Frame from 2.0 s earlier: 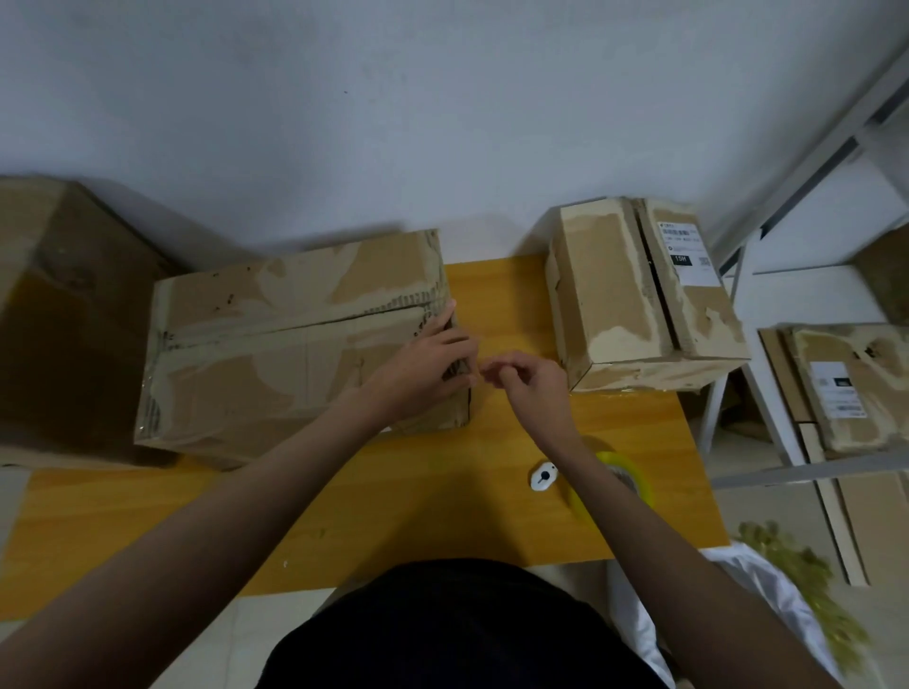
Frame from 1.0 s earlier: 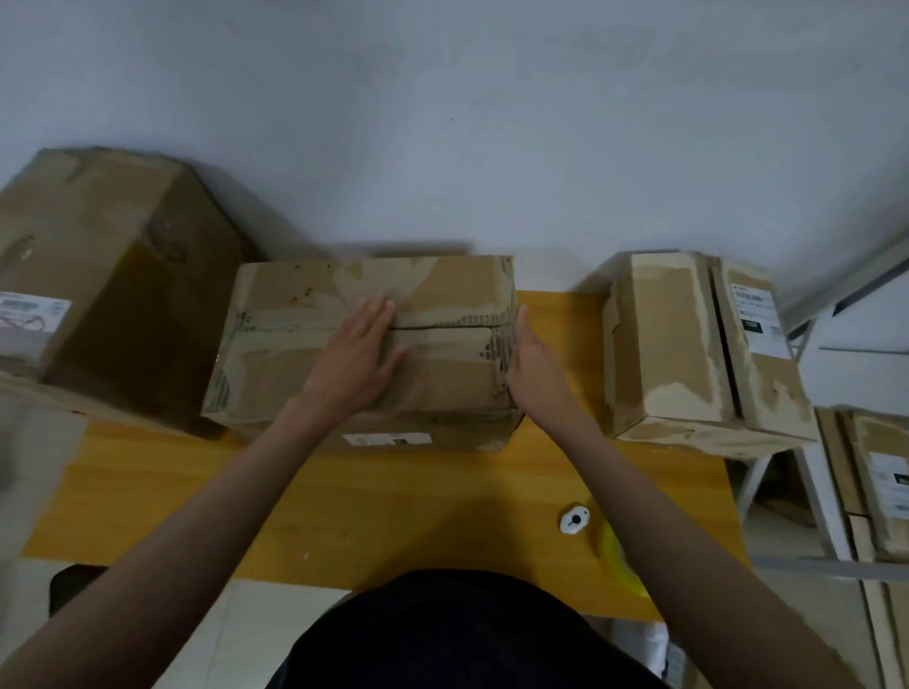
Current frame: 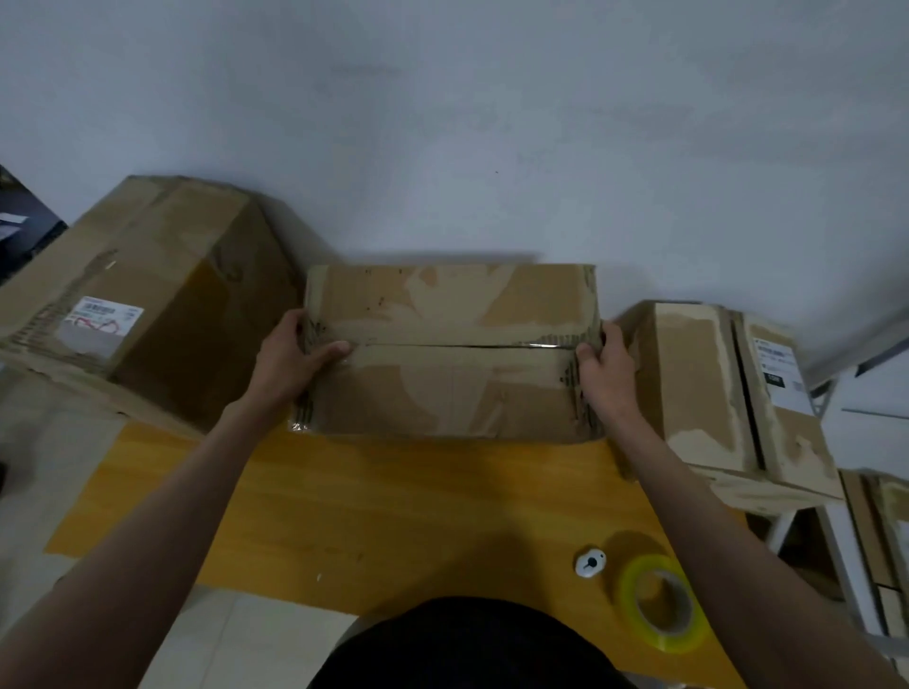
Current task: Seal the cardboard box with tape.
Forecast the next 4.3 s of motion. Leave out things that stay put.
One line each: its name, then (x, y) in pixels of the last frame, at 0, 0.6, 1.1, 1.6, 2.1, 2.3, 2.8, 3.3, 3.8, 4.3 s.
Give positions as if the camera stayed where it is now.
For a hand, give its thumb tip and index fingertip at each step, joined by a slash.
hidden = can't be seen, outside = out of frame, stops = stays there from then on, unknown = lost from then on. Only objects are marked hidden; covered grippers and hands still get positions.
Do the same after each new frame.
medium cardboard box with green logo: (449, 352) (470, 389) (466, 397) (464, 387) (468, 388) (469, 399) (467, 418) (465, 435) (453, 441) (459, 430)
left hand: (350, 343)/(312, 315) (374, 438)/(330, 419) (365, 429)/(327, 408) (381, 327)/(360, 318) (394, 313)/(369, 321) (397, 319)/(360, 323) (375, 336)/(307, 291) (319, 407)/(278, 391) (284, 393)/(262, 341) (339, 412)/(351, 373)
right hand: (584, 343)/(590, 323) (573, 455)/(613, 407) (581, 420)/(600, 398) (562, 321)/(584, 298) (557, 324)/(588, 307) (569, 330)/(600, 310) (628, 346)/(652, 343) (618, 428)/(634, 416) (628, 425)/(649, 388) (655, 443)/(711, 386)

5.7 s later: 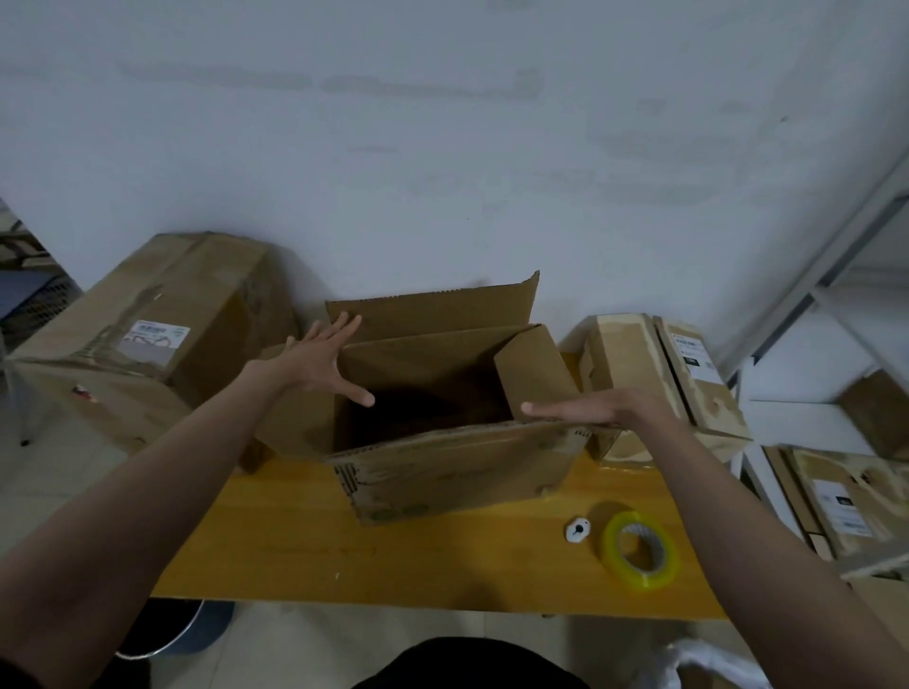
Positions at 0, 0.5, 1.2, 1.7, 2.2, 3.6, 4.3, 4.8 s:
medium cardboard box with green logo: (447, 405) (430, 412) (431, 409) (448, 421) (448, 425) (394, 324) (435, 327) (435, 327)
small cardboard box with white shipping label: (660, 381) (660, 381) (660, 381) (660, 381) (660, 381) (660, 381) (660, 381) (618, 373)
left hand: (373, 398)/(359, 316) (271, 352)/(341, 319) (286, 361)/(351, 292) (374, 382)/(401, 295) (358, 332)/(374, 350) (430, 317)/(433, 280) (640, 422)/(631, 372) (604, 431)/(590, 386)
right hand: (520, 411)/(540, 409) (547, 499)/(534, 423) (552, 490)/(542, 424) (545, 476)/(571, 409) (554, 379)/(585, 359) (507, 350)/(502, 312) (740, 431)/(735, 389) (668, 442)/(662, 394)

